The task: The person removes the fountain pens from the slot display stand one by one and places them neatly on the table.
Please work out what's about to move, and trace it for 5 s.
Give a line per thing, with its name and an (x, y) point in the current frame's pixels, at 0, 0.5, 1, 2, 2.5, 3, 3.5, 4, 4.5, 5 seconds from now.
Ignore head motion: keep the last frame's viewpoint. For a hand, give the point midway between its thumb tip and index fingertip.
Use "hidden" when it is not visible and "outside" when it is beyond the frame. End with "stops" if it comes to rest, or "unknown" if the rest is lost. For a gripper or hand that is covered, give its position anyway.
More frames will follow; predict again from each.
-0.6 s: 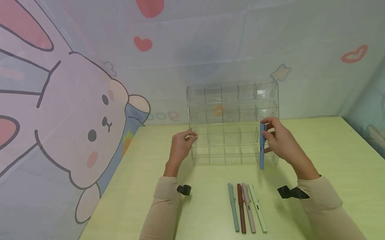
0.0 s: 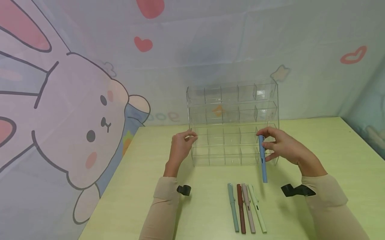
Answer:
blue fountain pen: (263, 159) (265, 172) (263, 178) (262, 193) (263, 197) (261, 197) (260, 196) (263, 202) (264, 203) (264, 205)
right hand: (254, 138) (252, 151) (251, 157) (251, 170) (250, 173) (249, 174) (249, 173) (251, 178) (250, 180) (251, 181)

